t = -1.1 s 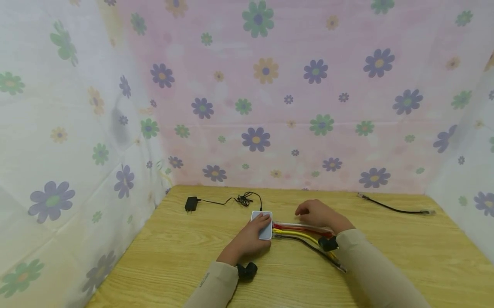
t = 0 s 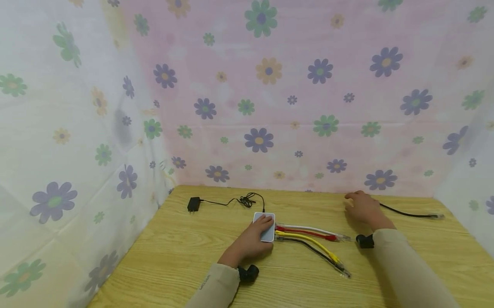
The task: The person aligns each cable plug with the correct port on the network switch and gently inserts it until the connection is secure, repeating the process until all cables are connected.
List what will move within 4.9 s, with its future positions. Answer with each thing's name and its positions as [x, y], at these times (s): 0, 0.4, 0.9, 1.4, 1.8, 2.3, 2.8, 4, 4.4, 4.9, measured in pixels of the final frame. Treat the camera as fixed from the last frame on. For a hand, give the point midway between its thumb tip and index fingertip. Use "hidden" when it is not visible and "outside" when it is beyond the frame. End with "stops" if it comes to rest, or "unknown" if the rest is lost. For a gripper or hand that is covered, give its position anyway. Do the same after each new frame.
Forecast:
black ethernet cable: [402, 213] [402, 213] [407, 215] [411, 217] [411, 219] [361, 205] [351, 203] [328, 206] [319, 207] [309, 209]
right hand: [340, 202] [355, 199] [368, 199] [372, 206] [369, 210] [358, 208] [346, 206] [324, 205] [314, 206] [305, 208]

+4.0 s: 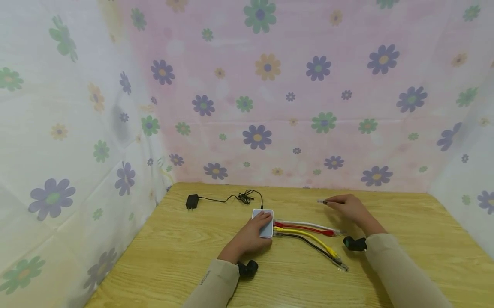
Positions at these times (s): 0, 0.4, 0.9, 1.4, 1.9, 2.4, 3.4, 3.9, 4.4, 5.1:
black ethernet cable: [326, 202] [317, 203] [307, 205] [299, 206] [294, 207] [290, 209] [329, 222] [328, 222] [327, 222] [324, 219]
right hand: [321, 202] [311, 203] [303, 205] [295, 206] [289, 207] [285, 210] [278, 216] stops

